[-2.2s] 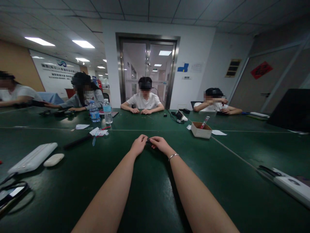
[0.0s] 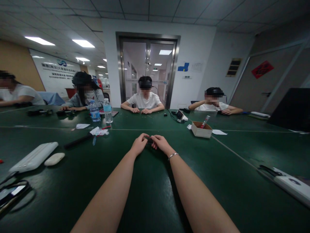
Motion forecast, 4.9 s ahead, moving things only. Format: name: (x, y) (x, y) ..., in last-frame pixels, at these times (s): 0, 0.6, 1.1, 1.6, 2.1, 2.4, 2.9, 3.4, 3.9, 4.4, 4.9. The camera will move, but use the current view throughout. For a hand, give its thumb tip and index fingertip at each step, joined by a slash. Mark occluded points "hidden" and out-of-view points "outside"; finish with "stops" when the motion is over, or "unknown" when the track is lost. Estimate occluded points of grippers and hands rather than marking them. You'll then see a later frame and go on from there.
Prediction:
right hand: (151, 137)/(150, 140) (149, 141)/(151, 135) (148, 142)/(151, 134) (149, 140)/(152, 134) (150, 140)/(151, 136) (150, 140)/(151, 136) (150, 141)/(151, 136) (151, 141)/(150, 137) (151, 143)/(150, 138) stops

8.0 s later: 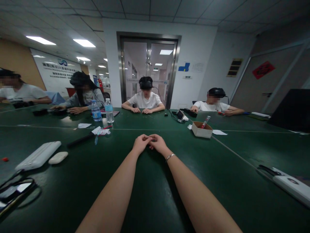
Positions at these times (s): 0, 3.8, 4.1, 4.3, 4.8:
small black device: (149, 142) (143, 140) stops

